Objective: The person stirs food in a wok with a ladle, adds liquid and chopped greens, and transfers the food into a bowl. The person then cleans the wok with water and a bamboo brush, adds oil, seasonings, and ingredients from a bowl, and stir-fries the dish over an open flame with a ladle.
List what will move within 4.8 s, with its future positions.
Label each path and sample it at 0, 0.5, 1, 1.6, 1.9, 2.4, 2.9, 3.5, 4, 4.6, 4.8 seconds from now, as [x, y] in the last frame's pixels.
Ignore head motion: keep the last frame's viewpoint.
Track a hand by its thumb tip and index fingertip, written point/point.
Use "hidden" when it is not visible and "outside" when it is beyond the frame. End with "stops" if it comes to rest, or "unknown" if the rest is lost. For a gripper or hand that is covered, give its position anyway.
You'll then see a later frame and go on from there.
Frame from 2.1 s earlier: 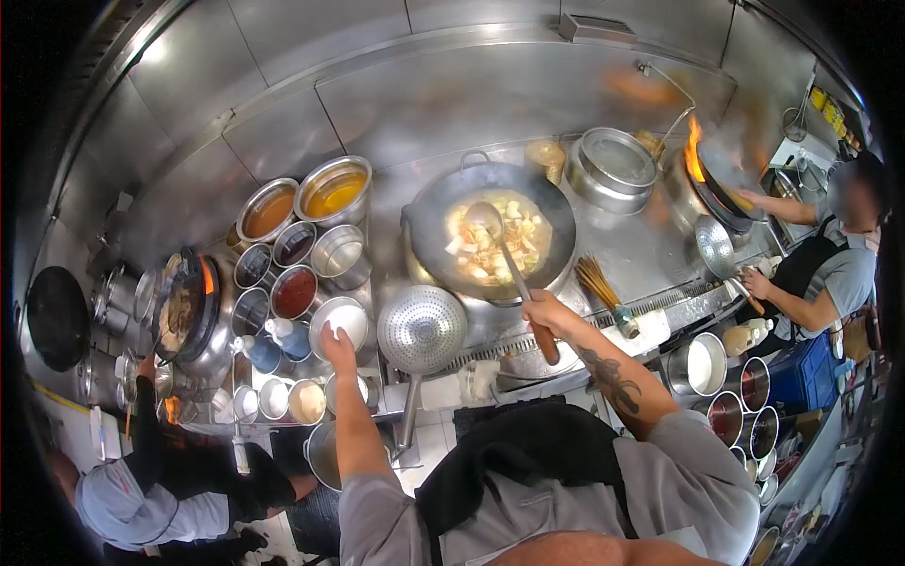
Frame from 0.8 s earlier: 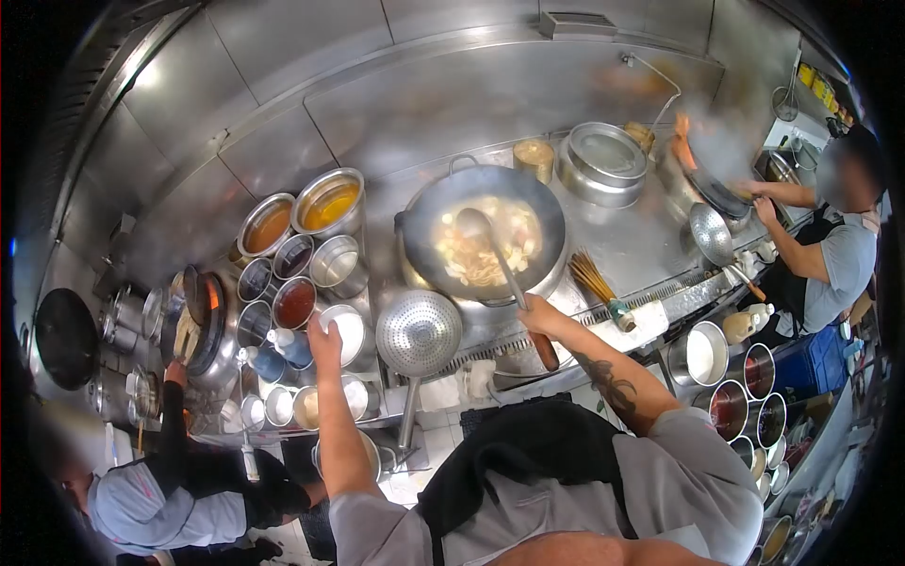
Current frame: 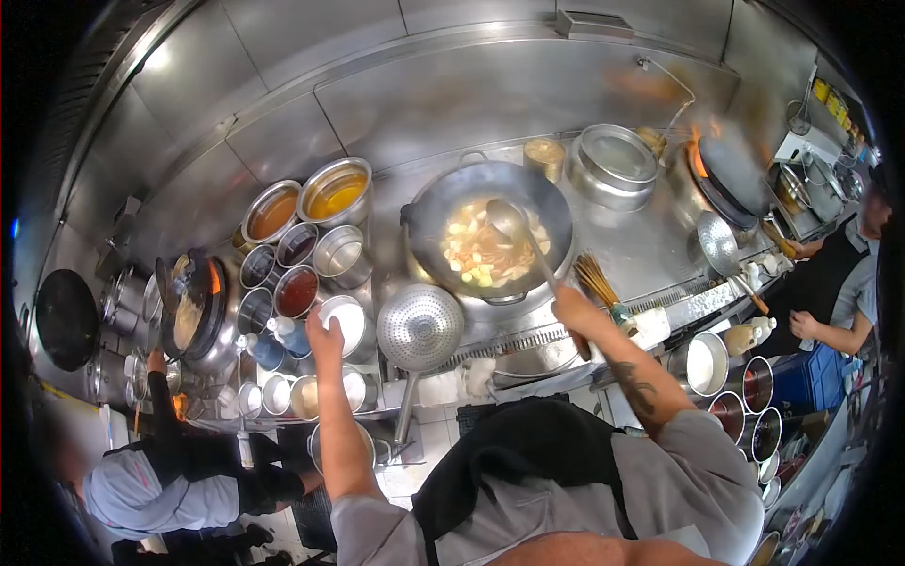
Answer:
long steel ladle with wooden handle: [537, 250] [545, 224] [528, 254] [550, 254] [526, 268] [514, 265] [500, 266] [534, 272] [551, 250] [511, 250] [539, 258]
left hand: [333, 319]/[318, 306] [341, 324]/[328, 311] [342, 326]/[330, 311] [354, 318]/[342, 301] [365, 313]/[352, 296] [366, 316]/[352, 297] [372, 316]/[360, 297] [378, 321]/[369, 300] [390, 338]/[378, 320] [405, 355]/[393, 336] [395, 354]/[382, 336]
right hand: [555, 302]/[558, 291] [564, 268]/[565, 260] [563, 293]/[560, 289] [575, 302]/[574, 294] [561, 307]/[559, 308] [550, 298]/[546, 303] [527, 299]/[523, 302] [565, 303]/[559, 303] [584, 283]/[580, 270] [565, 287]/[551, 267] [608, 290]/[592, 270]

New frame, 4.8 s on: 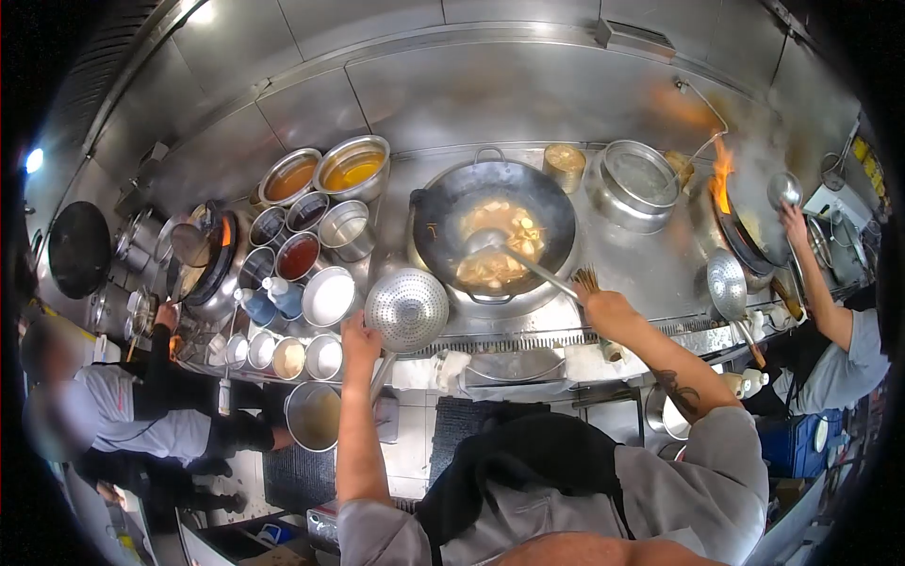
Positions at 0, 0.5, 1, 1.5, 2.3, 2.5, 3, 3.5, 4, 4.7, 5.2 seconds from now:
long steel ladle with wooden handle: [527, 263] [517, 264] [495, 272] [516, 273] [543, 245] [508, 257] [555, 230] [558, 255] [664, 190] [685, 223] [694, 246]
left hand: [371, 331]/[363, 312] [383, 316]/[376, 295] [387, 313]/[381, 293] [399, 304]/[392, 283] [374, 316]/[367, 293] [379, 315]/[372, 293] [398, 306]/[389, 285] [484, 272]/[477, 254] [514, 266]/[507, 248] [620, 245]/[615, 244] [629, 257]/[631, 256]
right hand: [592, 309]/[580, 286] [547, 300]/[542, 297] [524, 305]/[522, 306] [541, 313]/[537, 314] [557, 298]/[563, 287] [529, 307]/[532, 294] [579, 323]/[587, 300] [586, 329]/[589, 314] [660, 241]/[666, 234] [706, 258]/[696, 252] [709, 321]/[703, 302]

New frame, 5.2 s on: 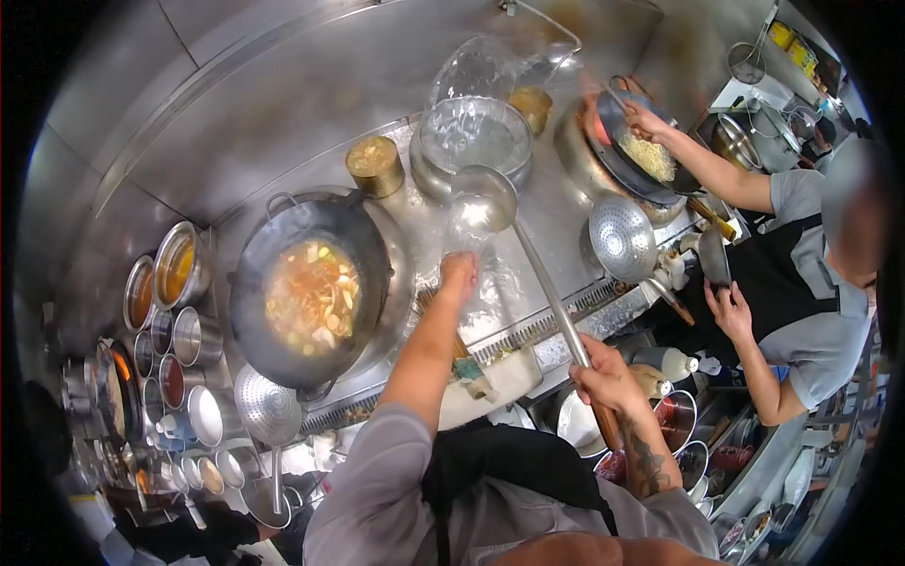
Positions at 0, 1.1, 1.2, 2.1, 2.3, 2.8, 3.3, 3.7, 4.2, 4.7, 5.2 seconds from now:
long steel ladle with wooden handle: [534, 259] [489, 300] [483, 308] [494, 335] [495, 315] [493, 328] [290, 485] outside outside outside outside
large pale gray towel: hidden hidden hidden [402, 441] [410, 438] [398, 442] [403, 462] hidden hidden hidden hidden
left hand: [473, 259]/[476, 258] [373, 401]/[371, 393] [360, 417]/[355, 404] [363, 456]/[352, 448] [378, 446]/[373, 444] [386, 463]/[377, 461] [381, 482]/[361, 479] outside outside outside outside
right hand: [573, 371]/[564, 338] [537, 394]/[537, 365] [531, 403]/[532, 376] [534, 420]/[531, 393] [549, 404]/[548, 378] [525, 393]/[522, 373] [409, 521]/[386, 497] outside outside outside outside

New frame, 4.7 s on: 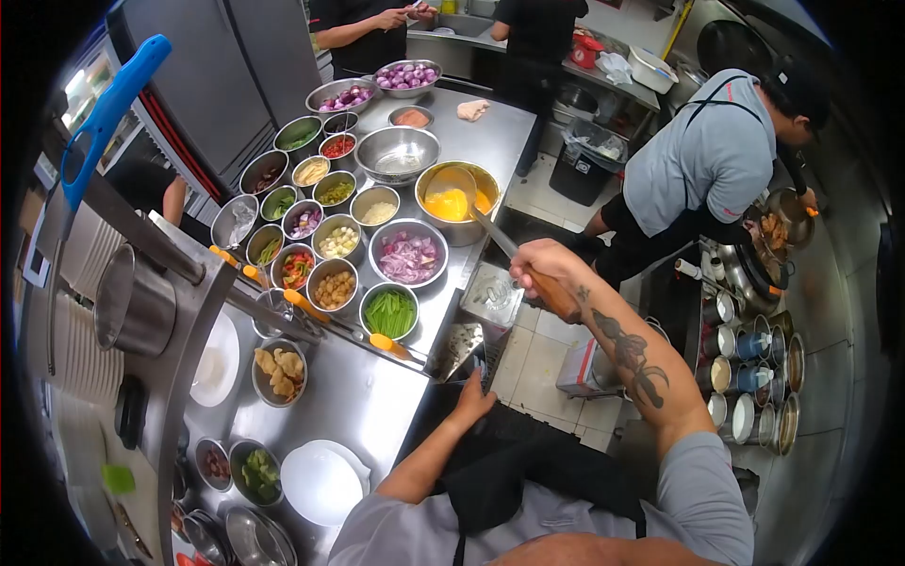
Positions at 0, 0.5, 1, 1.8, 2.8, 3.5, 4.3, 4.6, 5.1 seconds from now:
long steel ladle with wooden handle: [492, 231] [506, 216] [530, 224] [621, 389] outside outside outside outside outside
left hand: [494, 394]/[479, 367] [498, 391]/[483, 366] [502, 396]/[490, 372] [512, 386]/[505, 375] [578, 442]/[578, 438] [600, 433]/[595, 434] [579, 439]/[580, 437] [595, 445]/[595, 445] [586, 444]/[582, 440]
right hand: [518, 260]/[520, 267] [547, 245]/[532, 248] [577, 264]/[553, 261] [640, 445]/[625, 433] outside outside outside outside outside

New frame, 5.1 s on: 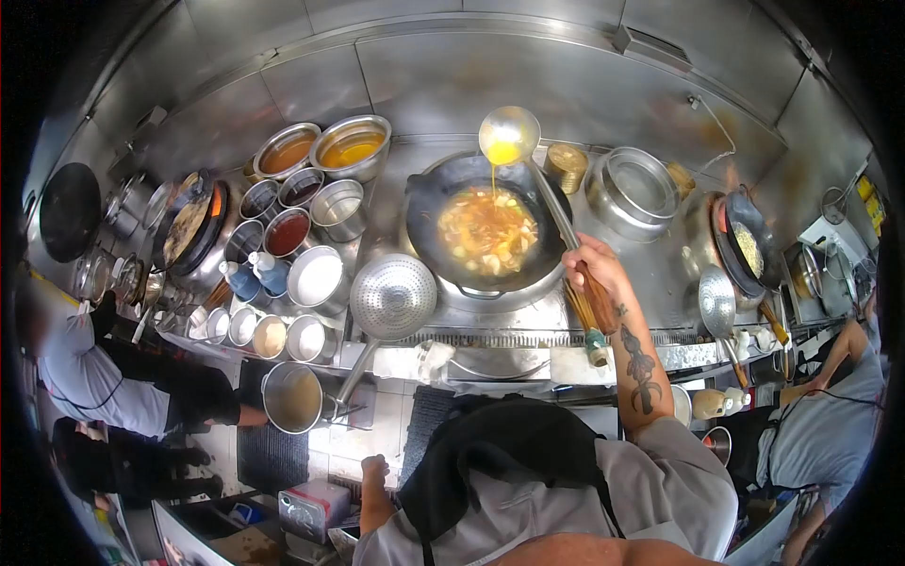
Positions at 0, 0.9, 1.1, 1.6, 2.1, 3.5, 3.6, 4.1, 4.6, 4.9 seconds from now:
long steel ladle with wooden handle: [546, 192] [538, 211] [529, 248] [595, 250] hidden hidden hidden hidden hidden [612, 307]
handful of chopped greens: hidden hidden hidden hidden hidden hidden outside outside [333, 508] [368, 364]
left hand: [385, 460]/[383, 462] [376, 457]/[375, 458] [370, 460]/[369, 461] [377, 507]/[375, 509] outside/[303, 565] outside outside outside [322, 523]/[323, 518] [367, 378]/[369, 371]
right hand: [574, 254]/[564, 240] [562, 305]/[562, 273] [553, 316]/[555, 288] [623, 309]/[608, 302] [592, 318]/[596, 306] [390, 452]/[388, 436] [396, 450]/[394, 434] [414, 436]/[408, 421] [496, 453]/[495, 442] [542, 457]/[544, 445]

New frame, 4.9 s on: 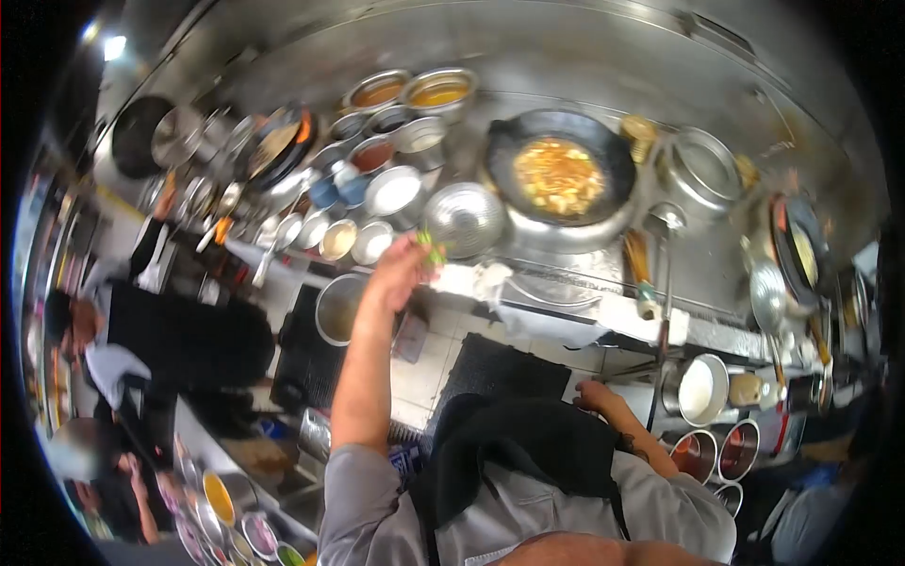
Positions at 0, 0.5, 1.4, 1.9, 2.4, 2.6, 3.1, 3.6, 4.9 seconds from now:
long steel ladle with wooden handle: [666, 290] [666, 290] [666, 290] [666, 290] [666, 290] [666, 290] [669, 276] [664, 276] [708, 231]
handful of chopped greens: [430, 250] [542, 128] [552, 181] stops
small crumpled white cloth: [491, 282] [491, 282] [491, 282] [491, 282] [491, 282] [491, 282] [496, 277] [490, 254] [529, 222]
left hand: [427, 246]/[431, 242] [552, 125]/[552, 127] [557, 136]/[557, 134] [545, 133]/[544, 135] [481, 167]/[482, 171] [463, 216]/[458, 216] [496, 287]/[484, 259] [490, 241]/[505, 247] [539, 212]/[540, 214]
right hand: [575, 403]/[579, 392] [588, 397]/[596, 389] [641, 318]/[644, 302] [638, 309]/[642, 294] [617, 287]/[621, 276] [627, 287]/[631, 272] [667, 319]/[676, 312] [664, 325]/[669, 320] [676, 294]/[678, 295]

